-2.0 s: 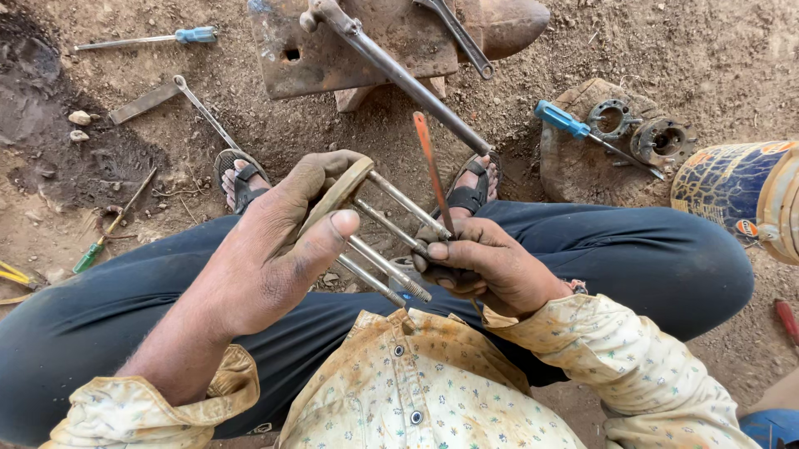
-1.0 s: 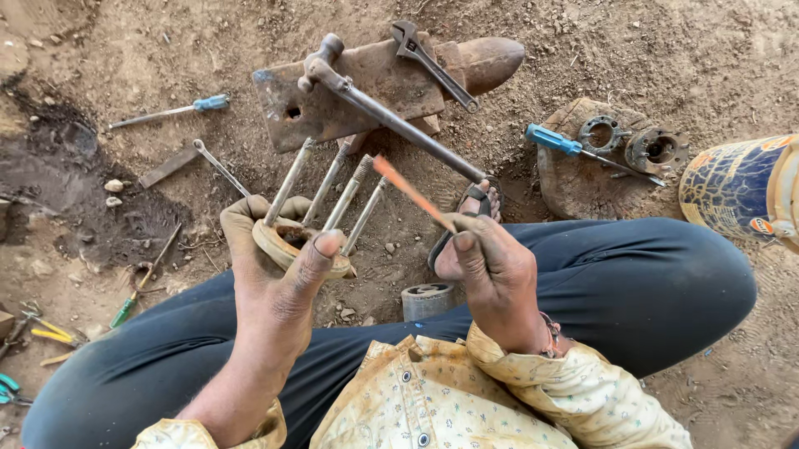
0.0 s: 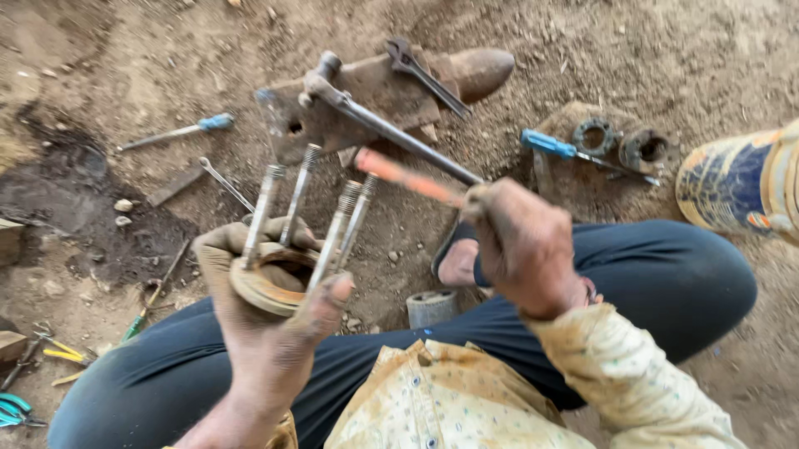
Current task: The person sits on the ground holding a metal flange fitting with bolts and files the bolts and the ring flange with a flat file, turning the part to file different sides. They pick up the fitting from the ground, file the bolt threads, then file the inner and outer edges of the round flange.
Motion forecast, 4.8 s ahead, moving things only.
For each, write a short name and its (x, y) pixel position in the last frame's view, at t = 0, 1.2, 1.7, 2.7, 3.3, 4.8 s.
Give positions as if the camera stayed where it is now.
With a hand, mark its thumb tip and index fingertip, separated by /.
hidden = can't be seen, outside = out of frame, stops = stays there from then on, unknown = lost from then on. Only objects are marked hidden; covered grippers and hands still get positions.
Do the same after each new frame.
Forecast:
metal ring flange with four bolts: (297, 249) (292, 254) (248, 289) (312, 248) (315, 254) (300, 262)
orange hacksaw blade: (452, 198) (431, 197) (531, 94) (441, 168) (423, 177) (403, 204)
left hand: (337, 283)/(255, 243) (348, 299)/(258, 257) (288, 315)/(230, 253) (226, 246)/(318, 239) (229, 239)/(326, 247) (209, 254)/(298, 243)
right hand: (475, 205)/(481, 199) (450, 206)/(458, 200) (518, 103)/(514, 109) (457, 189)/(449, 189) (443, 197)/(425, 203) (420, 212)/(424, 202)

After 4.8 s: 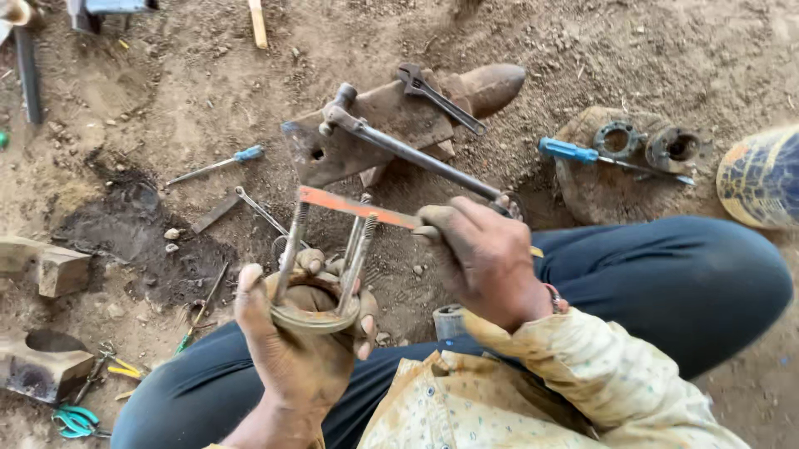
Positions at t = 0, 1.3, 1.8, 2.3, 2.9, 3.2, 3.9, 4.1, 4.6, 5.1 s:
metal ring flange with four bolts: (320, 282) (368, 295) (334, 285) (369, 294) (359, 295) (364, 300) (359, 298) (358, 299) (360, 304) (354, 301)
orange hacksaw blade: (412, 223) (398, 241) (440, 219) (404, 238) (410, 235) (411, 240) (431, 229) (425, 233) (408, 250) (406, 257)
left hand: (238, 278)/(317, 265) (333, 290)/(372, 277) (335, 313)/(319, 266) (405, 339)/(349, 290) (397, 338)/(336, 293) (400, 342)/(332, 292) (405, 344)/(333, 292) (407, 344)/(336, 293) (403, 341)/(334, 289) (346, 336)/(331, 271)
right hand: (429, 230)/(433, 220) (413, 250)/(421, 234) (445, 230)/(447, 222) (411, 252)/(418, 231) (429, 240)/(425, 227) (431, 244)/(427, 231) (432, 244)/(432, 228) (434, 242)/(434, 225) (425, 253)/(425, 240) (426, 240)/(427, 233)

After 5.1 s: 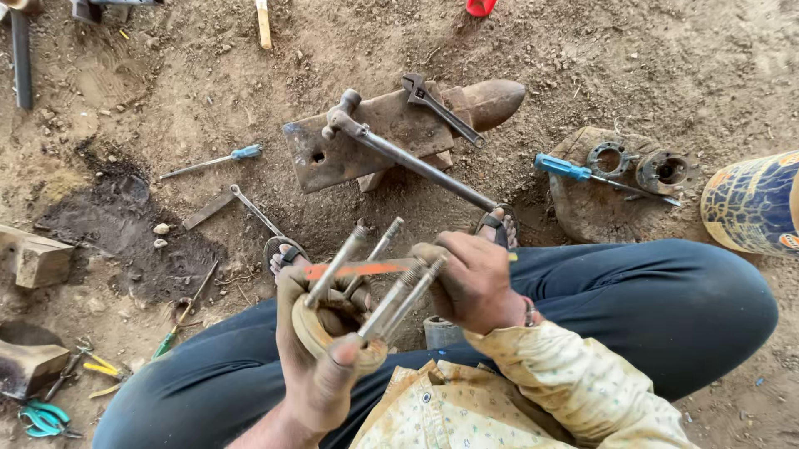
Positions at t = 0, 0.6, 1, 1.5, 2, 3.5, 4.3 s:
metal ring flange with four bolts: (355, 306) (272, 316) (323, 299) (325, 295) (304, 279) (342, 284) (357, 288)
orange hacksaw blade: (406, 264) (489, 174) (402, 258) (431, 236) (471, 192) (400, 234) (402, 239)
left hand: (346, 341)/(331, 274) (196, 311)/(285, 274) (243, 290)/(320, 279) (258, 287)/(339, 279) (219, 271)/(316, 278) (270, 281)/(345, 276) (311, 290)/(342, 270)
right hand: (427, 248)/(427, 242) (486, 194)/(485, 191) (418, 251)/(423, 243) (423, 246)/(429, 234) (481, 205)/(480, 203) (424, 246)/(425, 245) (419, 246)/(418, 236)

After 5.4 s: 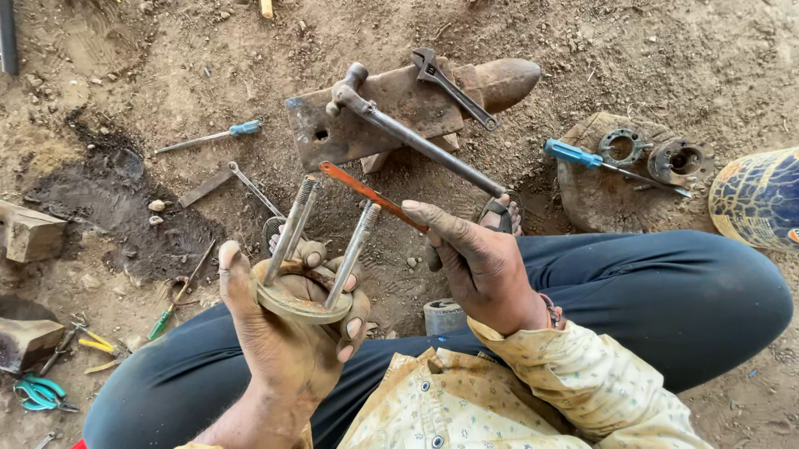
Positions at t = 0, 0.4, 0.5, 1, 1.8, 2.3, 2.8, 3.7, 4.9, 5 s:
metal ring flange with four bolts: (312, 268) (323, 270) (317, 269) (308, 266) (342, 281) (344, 284) (314, 274) (401, 311) (378, 293) (363, 277)
orange hacksaw blade: (412, 221) (393, 212) (391, 214) (384, 224) (387, 205) (386, 203) (392, 235) (453, 206) (462, 202) (460, 204)
left hand: (219, 263)/(317, 267) (233, 265)/(321, 270) (224, 265)/(315, 268) (243, 266)/(324, 270) (246, 262)/(334, 268) (262, 272)/(344, 268) (236, 277)/(319, 253) (429, 379)/(366, 288) (428, 343)/(349, 275) (394, 319)/(343, 258)
right hand: (437, 235)/(414, 210) (432, 245)/(402, 213) (431, 252)/(400, 214) (434, 253)/(402, 213) (434, 248)/(403, 205) (426, 245)/(400, 208) (431, 257)/(409, 226) (450, 233)/(430, 228) stops

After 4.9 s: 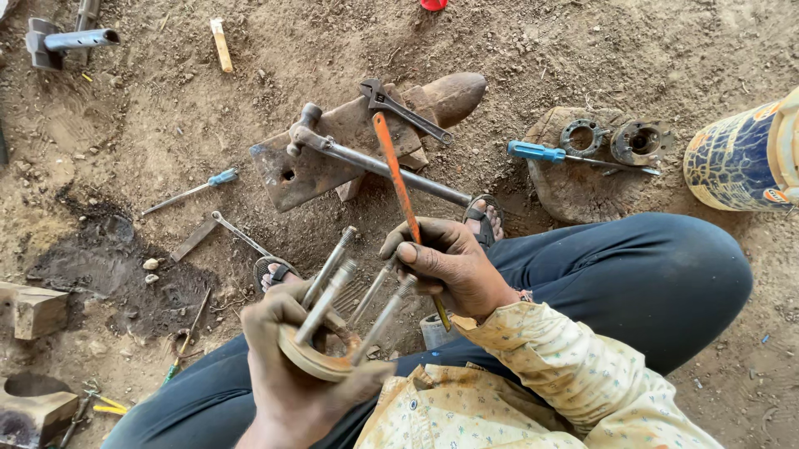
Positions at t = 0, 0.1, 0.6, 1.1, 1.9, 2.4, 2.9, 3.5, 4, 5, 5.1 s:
metal ring flange with four bolts: (337, 324) (322, 311) (323, 310) (328, 318) (330, 320) (315, 314) (327, 327) (309, 319) (299, 316) (292, 308) (295, 306)
orange hacksaw blade: (411, 222) (408, 225) (398, 232) (387, 246) (377, 258) (357, 280) (363, 259) (372, 265) (363, 263) (399, 218) (436, 199)
left hand: (387, 366)/(304, 312) (349, 348)/(302, 295) (348, 345)/(305, 293) (388, 352)/(287, 316) (387, 344)/(287, 319) (380, 340)/(281, 324) (382, 339)/(293, 329) (362, 349)/(274, 321) (342, 339)/(273, 311) (325, 330)/(272, 294) (315, 331)/(274, 290)
right hand: (405, 252)/(390, 252) (402, 256)/(385, 253) (393, 273)/(379, 261) (398, 266)/(387, 250) (380, 281)/(374, 282) (378, 288)/(367, 279) (373, 280)/(366, 276) (381, 281)/(372, 275) (372, 282)/(370, 284) (402, 233)/(394, 241) (427, 209)/(416, 218)

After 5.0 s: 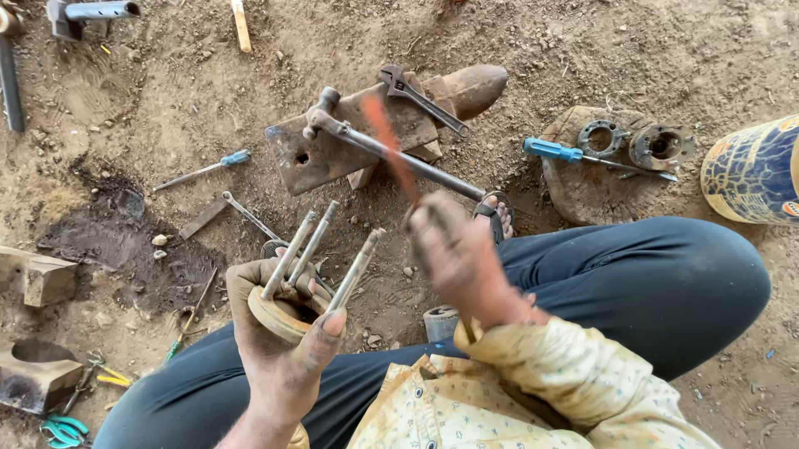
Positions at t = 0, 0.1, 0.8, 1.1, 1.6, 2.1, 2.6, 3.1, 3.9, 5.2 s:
metal ring flange with four bolts: (306, 289) (309, 287) (331, 282) (336, 296) (361, 302) (351, 301) (348, 273) (345, 254) (325, 248) (339, 236)
orange hacksaw blade: (417, 206) (457, 188) (418, 224) (431, 218) (434, 215) (437, 213) (443, 217) (435, 210) (397, 209) hidden
left hand: (339, 313)/(286, 274) (329, 314)/(288, 270) (292, 276)/(317, 259) (375, 330)/(302, 265) (401, 332)/(326, 279) (395, 338)/(312, 270) (291, 262)/(344, 255) (323, 256)/(328, 231) (261, 244)/(331, 242) (290, 232)/(320, 217)
right hand: (420, 222)/(411, 229) (447, 198)/(435, 206) (399, 260)/(380, 249) (405, 256)/(384, 239) (408, 248)/(391, 236) (411, 251)/(396, 240) (415, 256)/(402, 249) (417, 226)/(392, 226) (389, 218)/(397, 229) (396, 208)/(386, 211)

